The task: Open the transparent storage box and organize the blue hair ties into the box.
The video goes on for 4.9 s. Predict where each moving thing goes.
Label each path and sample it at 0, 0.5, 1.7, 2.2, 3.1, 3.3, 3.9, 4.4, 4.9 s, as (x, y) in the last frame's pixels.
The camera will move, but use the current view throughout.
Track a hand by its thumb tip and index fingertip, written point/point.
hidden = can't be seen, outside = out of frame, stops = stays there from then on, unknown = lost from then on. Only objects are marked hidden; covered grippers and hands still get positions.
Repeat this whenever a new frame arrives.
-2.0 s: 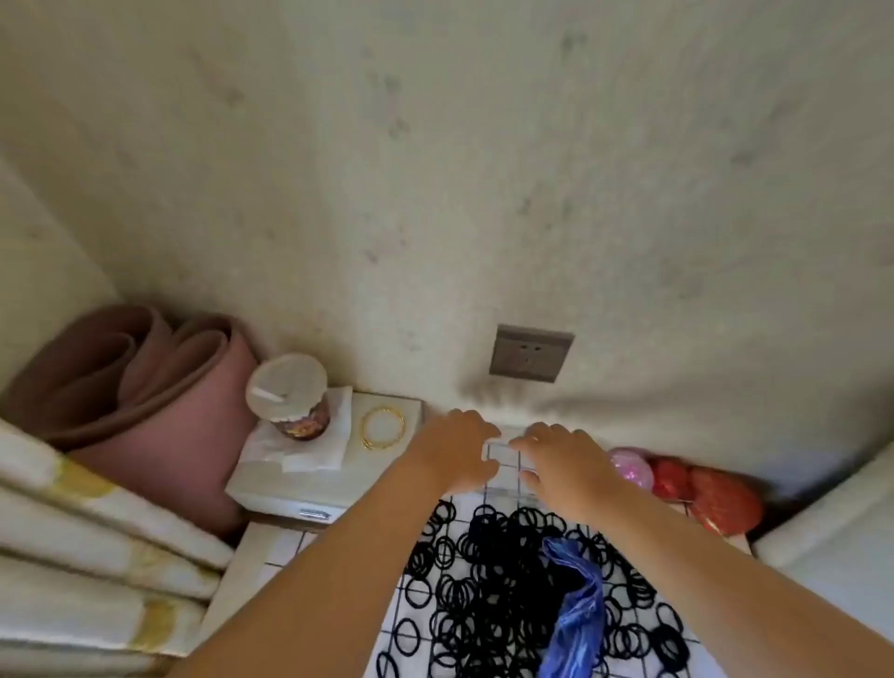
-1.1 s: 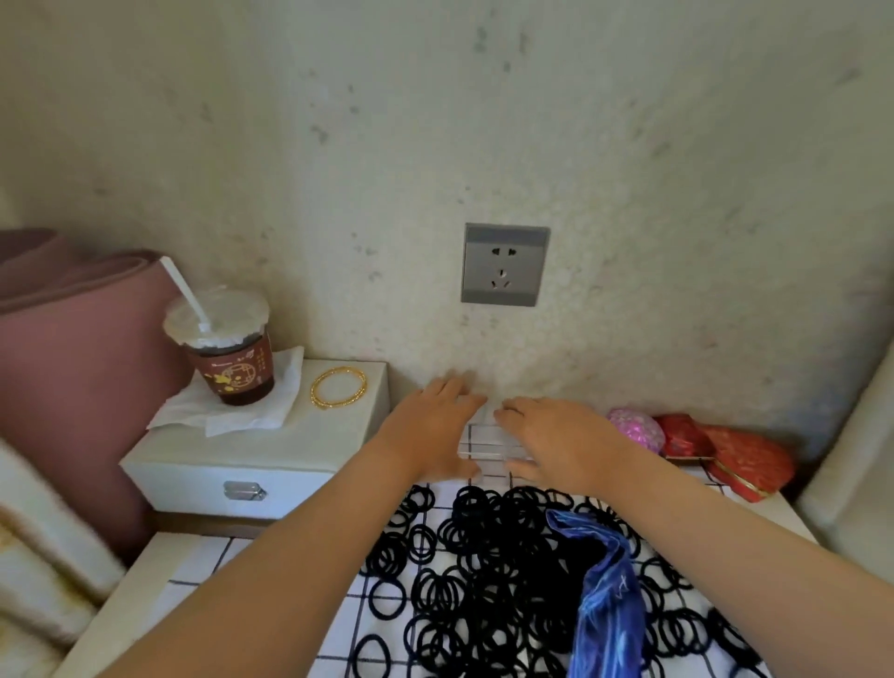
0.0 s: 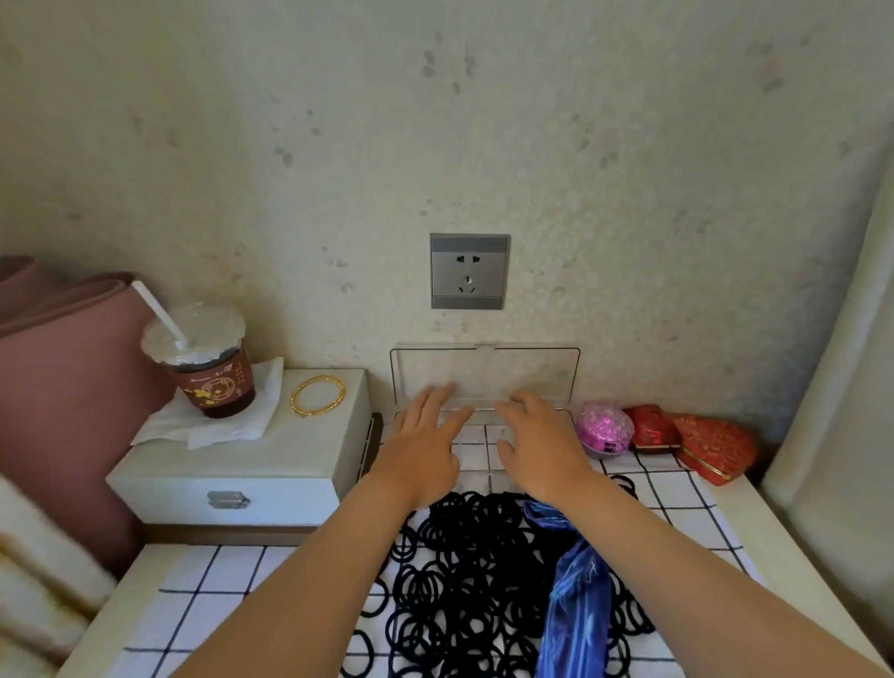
transparent storage box with hinged lid: (483, 411) (485, 429) stops
blue fabric hair band: (576, 594) (576, 594) (495, 497) (469, 532) (468, 524) (461, 521) (445, 557) (436, 564) (434, 540)
left hand: (450, 449)/(471, 398) (504, 480)/(507, 436) (442, 506)/(440, 514) (441, 457)/(430, 413) (433, 526)/(431, 472) (407, 517)/(416, 466) (434, 561)/(425, 495) (409, 564)/(413, 527) (419, 519)/(429, 514)
right hand: (499, 439)/(494, 397) (540, 468)/(519, 461) (523, 495)/(499, 469) (477, 514)/(460, 512) (477, 494)/(467, 489) (487, 501)/(493, 509) (431, 535)/(467, 483) (422, 557)/(414, 561) (438, 529)/(426, 513)

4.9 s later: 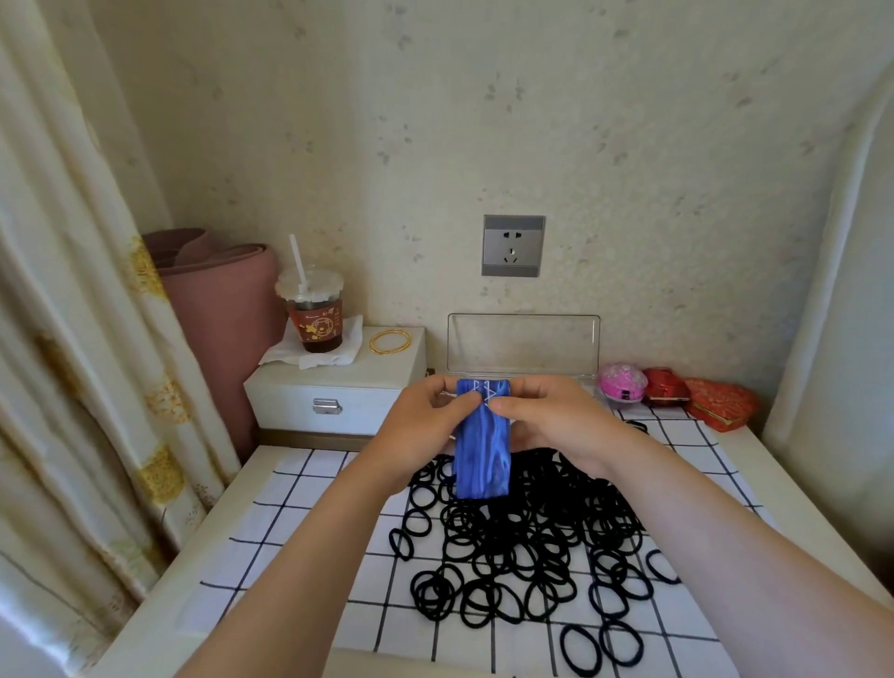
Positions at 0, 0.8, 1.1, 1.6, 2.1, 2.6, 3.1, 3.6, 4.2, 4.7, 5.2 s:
blue fabric hair band: (482, 438) (476, 432) (483, 430) (483, 427) (478, 417) (476, 429) (459, 400) (464, 398) (447, 399) (446, 402) (445, 412)
left hand: (478, 393)/(484, 394) (467, 404)/(472, 388) (473, 407)/(480, 406) (466, 400)/(484, 402) (472, 418)/(477, 396) (480, 432)/(486, 417) (479, 411)/(470, 393) (451, 404)/(454, 382) (451, 420)/(448, 391) (450, 429)/(457, 412) (449, 429)/(448, 396)
right hand: (490, 404)/(480, 399) (481, 410)/(477, 392) (489, 417)/(477, 401) (487, 405)/(480, 398) (486, 419)/(476, 399) (484, 419)/(474, 386) (465, 399)/(463, 399) (462, 391)/(464, 387) (453, 395)/(460, 394) (460, 393)/(459, 400) (451, 407)/(442, 403)

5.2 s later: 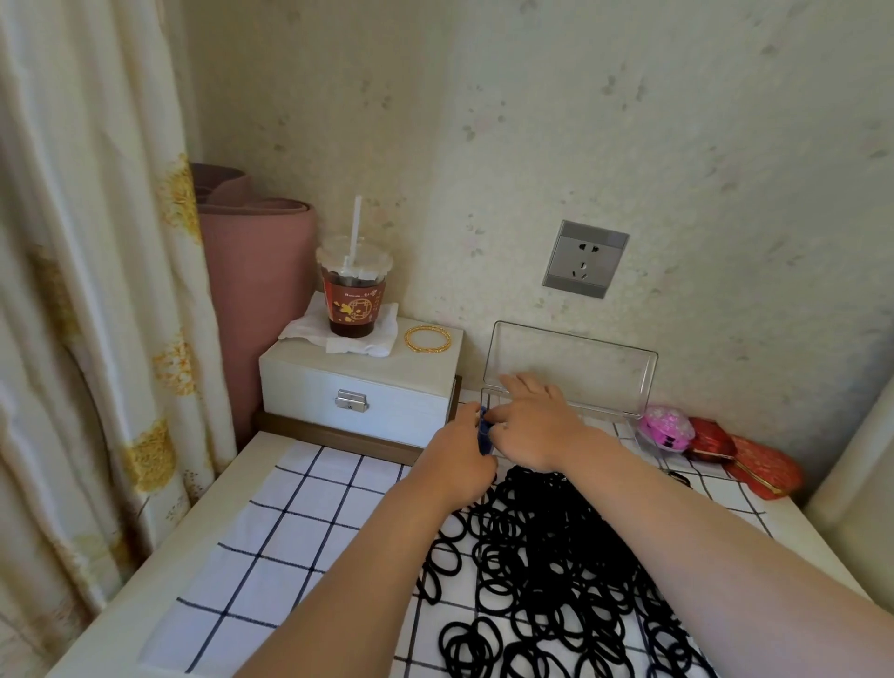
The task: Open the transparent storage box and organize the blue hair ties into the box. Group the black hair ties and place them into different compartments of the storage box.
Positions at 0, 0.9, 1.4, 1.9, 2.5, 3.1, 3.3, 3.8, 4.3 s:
bunch of black hair ties: hidden hidden (520, 486) (525, 469) (488, 470) (490, 461) (486, 454) (542, 462) (534, 463)
left hand: (490, 451)/(491, 412) (511, 463)/(535, 458) (515, 493)/(532, 468) (550, 447)/(544, 457) (495, 464)/(485, 477) (499, 455)/(494, 465) (495, 446)/(485, 461) (532, 439)/(546, 460) (539, 470)/(538, 460)
right hand: (491, 426)/(476, 418) (557, 467)/(531, 467) (535, 490)/(519, 476) (534, 454)/(530, 457) (538, 452)/(524, 449) (524, 490)/(527, 487) (542, 465)/(540, 463) (535, 451)/(537, 450) (533, 469)/(521, 465)

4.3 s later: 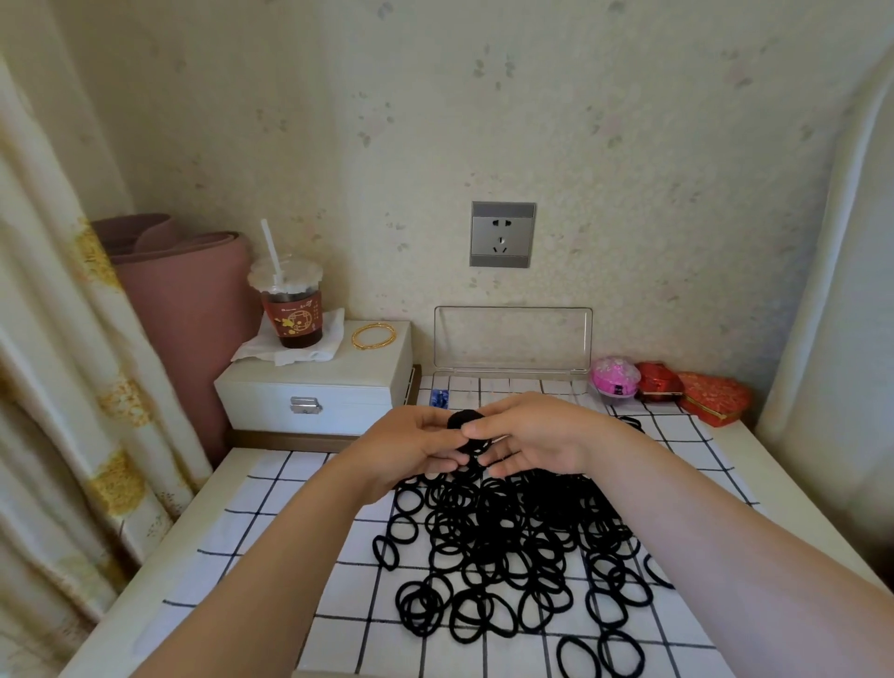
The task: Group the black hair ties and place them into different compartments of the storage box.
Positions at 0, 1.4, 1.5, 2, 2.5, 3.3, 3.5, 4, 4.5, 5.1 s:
bunch of black hair ties: (468, 431) (455, 409) (455, 408) (454, 418) (459, 409) stops
bunch of black hair ties: hidden hidden hidden hidden hidden hidden (495, 457) (520, 432) (502, 427) (487, 448)
left hand: (468, 436)/(471, 427) (451, 435)/(451, 389) (452, 434)/(451, 387) (454, 438)/(452, 390) (444, 428)/(442, 389) (480, 454)/(491, 427) (488, 460)/(495, 442) (460, 431)/(464, 435) (488, 414)/(509, 418) (483, 440)/(486, 431)
right hand: (462, 436)/(458, 435) (454, 411)/(472, 413) (460, 404)/(465, 390) (466, 401)/(452, 396) (479, 393)/(455, 395) (501, 465)/(513, 462) (496, 464)/(501, 465) (515, 430)/(511, 418) (493, 422)/(491, 416) (542, 445)/(536, 457)

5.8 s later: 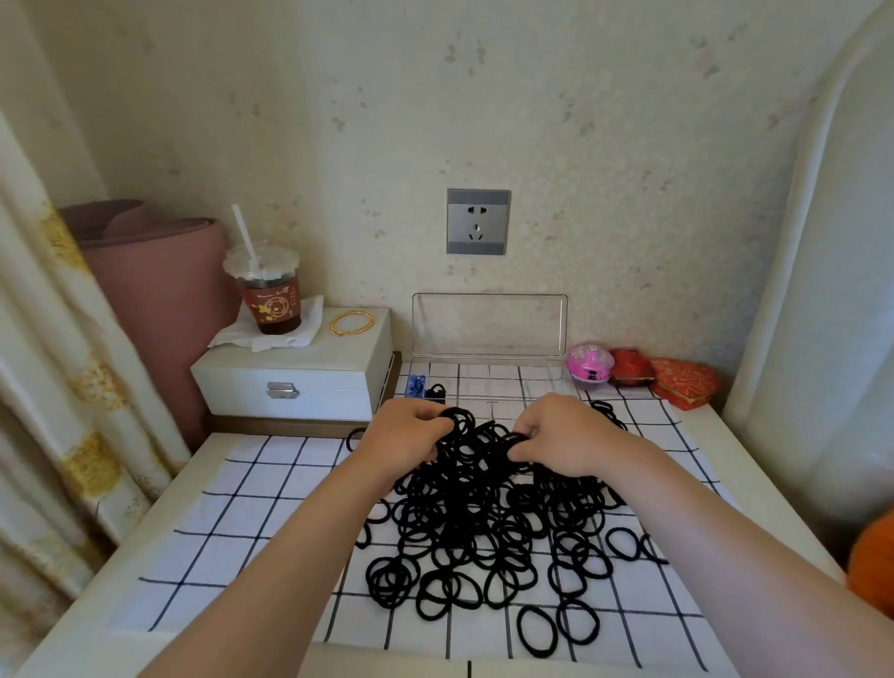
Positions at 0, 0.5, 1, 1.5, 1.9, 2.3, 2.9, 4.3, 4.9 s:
bunch of black hair ties: (455, 426) (445, 413) (479, 415) (471, 406) (474, 408) (452, 402) (445, 359) (430, 392) (434, 380)
left hand: (449, 418)/(461, 412) (443, 408)/(444, 393) (465, 393)/(485, 408) (461, 406)/(468, 403) (472, 401)/(484, 399) (449, 409)/(447, 386) (424, 398)/(422, 373) (425, 409)/(424, 400) (428, 456)/(439, 437)
right hand: (506, 456)/(523, 458) (500, 412)/(503, 417) (483, 405)/(487, 416) (478, 387)/(472, 390) (463, 394)/(470, 375) (447, 399)/(447, 400) (441, 351)/(446, 358) (443, 394)/(443, 406) (438, 482)/(451, 477)

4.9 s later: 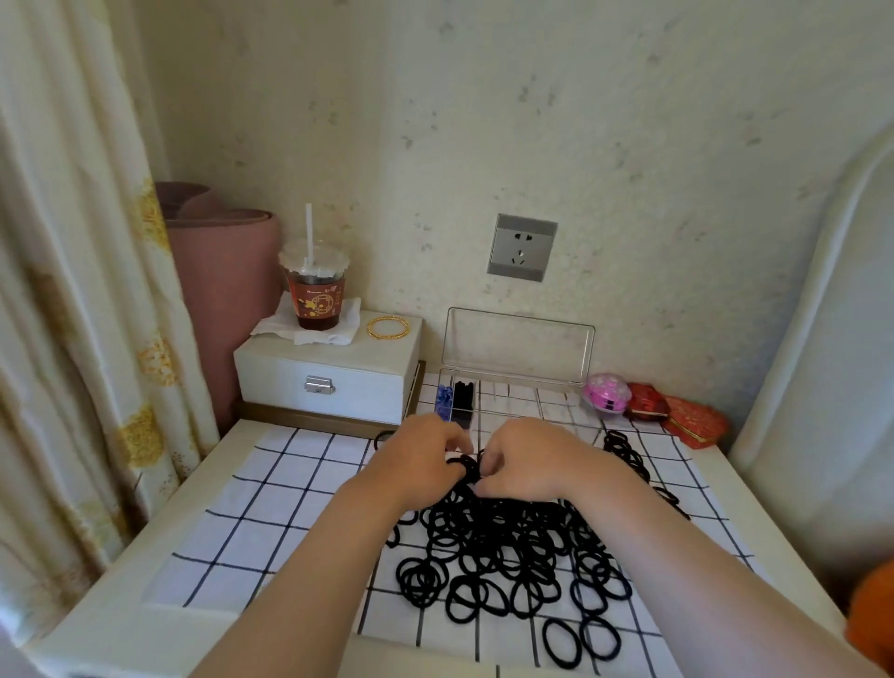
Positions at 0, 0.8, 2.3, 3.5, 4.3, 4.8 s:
bunch of black hair ties: (468, 470) (511, 445) (474, 454) (499, 440) (501, 437) (511, 432)
left hand: (464, 465)/(474, 448) (509, 452)/(510, 422) (482, 442)/(486, 435) (498, 443)/(512, 430) (511, 428)/(512, 414) (479, 417)/(484, 424)
right hand: (474, 490)/(483, 487) (500, 445)/(498, 444) (526, 471)/(515, 469) (502, 444)/(500, 420) (499, 422)/(507, 423) (515, 425)/(516, 420)

